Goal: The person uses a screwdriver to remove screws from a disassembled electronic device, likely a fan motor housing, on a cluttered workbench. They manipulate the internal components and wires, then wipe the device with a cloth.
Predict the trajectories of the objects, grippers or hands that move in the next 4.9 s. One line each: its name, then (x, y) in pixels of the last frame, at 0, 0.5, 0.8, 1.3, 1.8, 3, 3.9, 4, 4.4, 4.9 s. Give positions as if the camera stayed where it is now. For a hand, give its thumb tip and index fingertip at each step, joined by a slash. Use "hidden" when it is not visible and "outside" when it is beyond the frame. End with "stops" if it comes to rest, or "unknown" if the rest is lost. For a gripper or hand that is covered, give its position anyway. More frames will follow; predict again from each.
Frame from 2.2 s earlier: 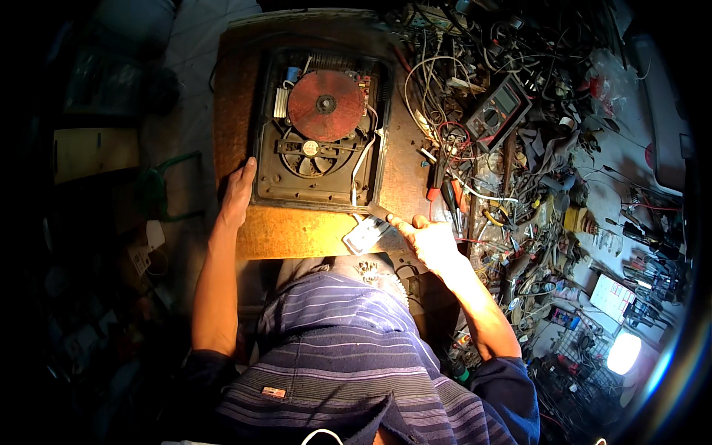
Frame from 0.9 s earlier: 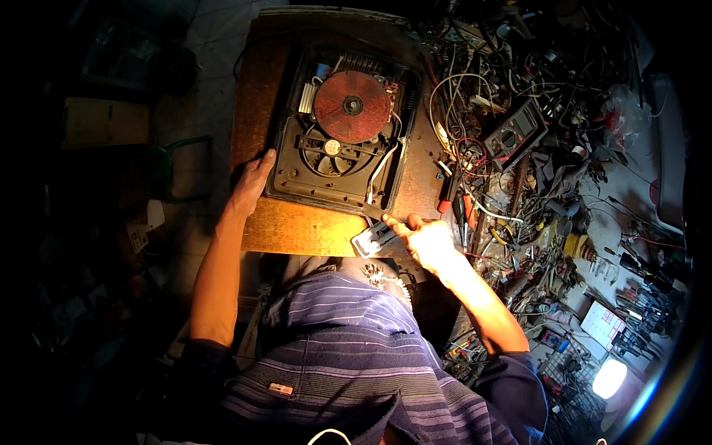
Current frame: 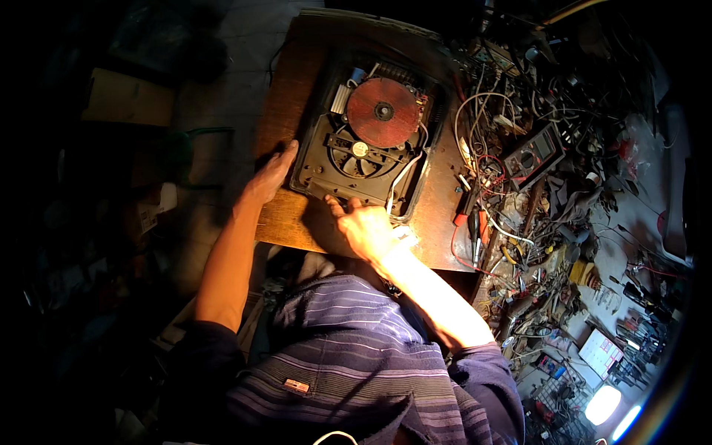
flat metal scraper blade: (324, 197) (388, 224) (403, 230) (398, 225) (335, 203) (392, 233) (404, 239) stops
left hand: (294, 143)/(289, 152) (304, 152)/(297, 157) (307, 155)/(311, 163) (306, 153)/(311, 162) (298, 150)/(291, 157) (307, 165)/(307, 162) (323, 210)/(329, 204) stops
right hand: (345, 219)/(337, 205) (400, 251)/(393, 228) (417, 265)/(411, 239) (417, 256)/(403, 229) (362, 233)/(349, 204) (386, 258)/(395, 244) (392, 255)/(402, 246) (393, 255)/(402, 245) (389, 254)/(397, 245) (391, 252)/(404, 243)

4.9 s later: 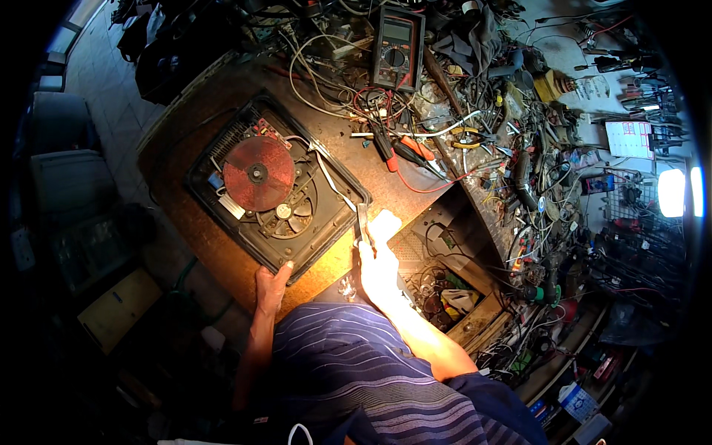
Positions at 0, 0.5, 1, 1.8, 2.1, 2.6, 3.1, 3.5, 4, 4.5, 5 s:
flat metal scraper blade: (363, 220) (367, 209) (383, 216) (361, 180) (336, 152) (300, 113) (376, 185) (382, 207) (371, 189) (336, 152) (309, 125)
right hand: (363, 247)/(369, 226) (379, 233)/(378, 215) (396, 235)/(392, 215) (386, 210)/(370, 182) (363, 176)/(345, 152) (319, 131)/(318, 130) (389, 206)/(385, 185) (398, 234)/(391, 209) (392, 212)/(377, 189) (363, 174)/(347, 150) (330, 144)/(332, 142)

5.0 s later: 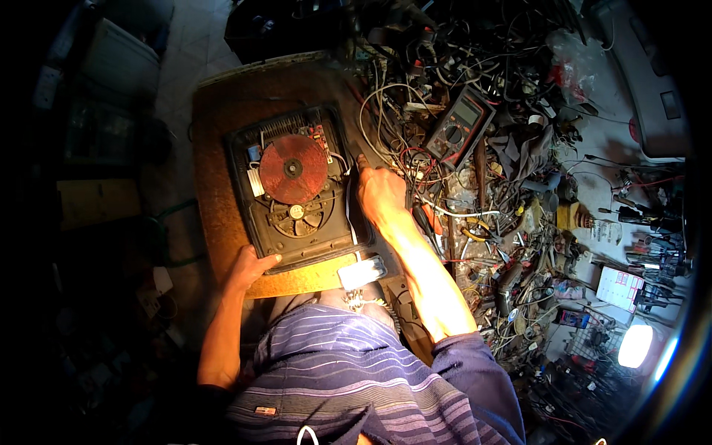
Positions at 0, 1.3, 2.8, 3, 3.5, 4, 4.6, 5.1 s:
flat metal scraper blade: (357, 152) (374, 258) (363, 206) (356, 185) (380, 136) (389, 247) (422, 250) (426, 248)
left hand: (278, 257)/(281, 249) (276, 259)/(278, 249) (278, 258)/(280, 249) (279, 258)/(281, 250) (279, 258)/(281, 250) (265, 251)/(260, 243) (354, 175)/(346, 166) (346, 260)/(343, 263)
right hand: (366, 178)/(367, 176) (379, 280)/(381, 261) (372, 227)/(370, 209) (367, 204)/(365, 188) (383, 155)/(391, 139) (390, 271)/(398, 250) (419, 272)/(428, 252) (420, 275)/(428, 255)

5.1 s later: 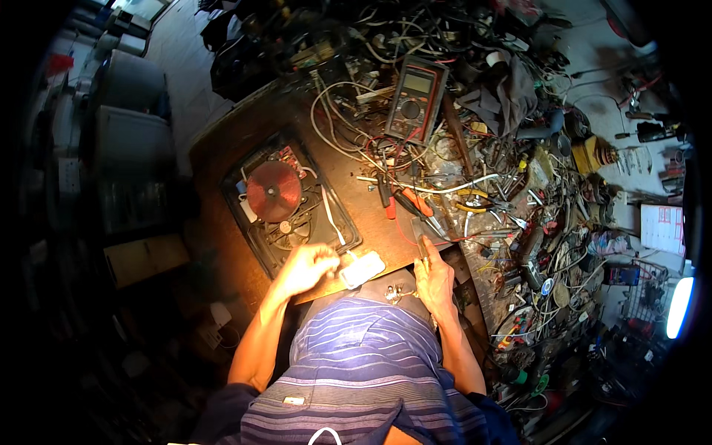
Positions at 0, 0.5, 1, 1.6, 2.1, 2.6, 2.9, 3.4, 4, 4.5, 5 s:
flat metal scraper blade: (419, 234) (375, 243) (374, 247) (412, 259) (393, 250) (359, 256) (370, 280) (333, 290) (307, 284) (318, 269) (294, 287)
left hand: (336, 261)/(335, 265) (271, 366)/(265, 365) (283, 256)/(279, 238) (348, 221)/(347, 222) (262, 284)/(267, 284) (214, 260)/(217, 262) (150, 163)/(147, 155) (244, 227)/(252, 233) (259, 247)/(266, 260) (286, 285)/(288, 282) (226, 249)/(225, 241)
right hand: (418, 263)/(425, 241) (381, 265)/(385, 241) (380, 268)/(383, 244) (410, 286)/(419, 263) (396, 274)/(402, 251) (364, 278)/(368, 256) (365, 289)/(372, 269) (343, 302)/(340, 285) (326, 299)/(315, 285) (342, 286)/(330, 272) (313, 307)/(303, 291)

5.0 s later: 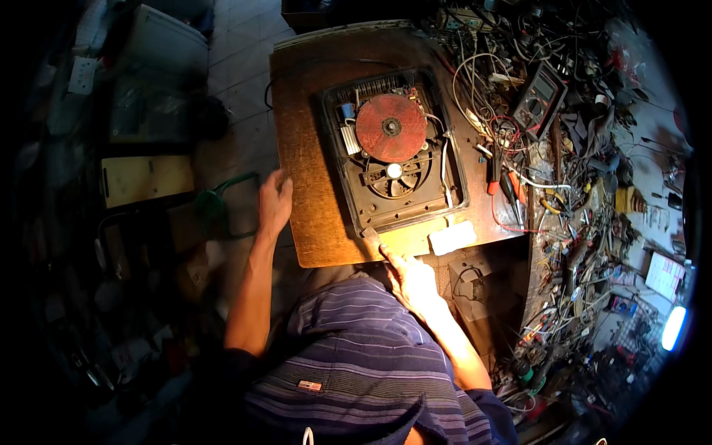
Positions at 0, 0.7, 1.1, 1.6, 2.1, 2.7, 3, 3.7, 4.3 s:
flat metal scraper blade: (374, 241) (357, 230) (351, 210) (340, 164) (369, 243) (372, 228) (375, 229) (363, 239) (354, 217)
left hand: (288, 181)/(285, 171) (324, 85)/(330, 88) (330, 90)/(335, 90) stops
right hand: (391, 268)/(385, 248) (364, 260)/(363, 237) (357, 250)/(360, 220) (350, 190)/(353, 172) (372, 277)/(372, 253) (367, 265)/(376, 236) (376, 267)/(377, 239) (365, 267)/(367, 251) (357, 245)/(360, 229)

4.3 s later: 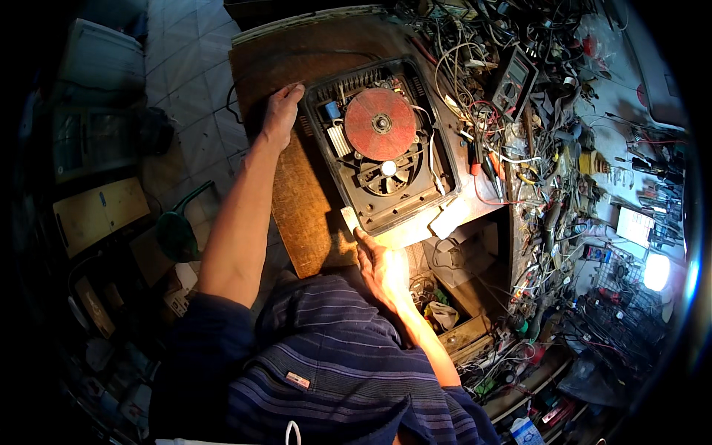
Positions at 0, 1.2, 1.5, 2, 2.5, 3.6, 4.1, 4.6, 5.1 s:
flat metal scraper blade: (352, 221) (372, 228) (372, 232) (368, 231) (362, 218) (350, 184) (337, 157) (326, 131) (317, 102)
left hand: (301, 86)/(303, 82) (301, 85)/(299, 80) (301, 86)/(303, 86) (300, 86)/(301, 84) (301, 86)/(303, 85) (297, 82)/(298, 97) (292, 83)/(299, 93) (289, 81)/(303, 87) (291, 83)/(302, 93)
right hand: (362, 250)/(359, 232) (379, 268)/(377, 237) (381, 279)/(377, 246) (376, 275)/(373, 240) (368, 262)/(367, 228) (361, 216)/(356, 195) (348, 192)/(346, 164) (339, 164)/(337, 140) (327, 124)/(326, 114)

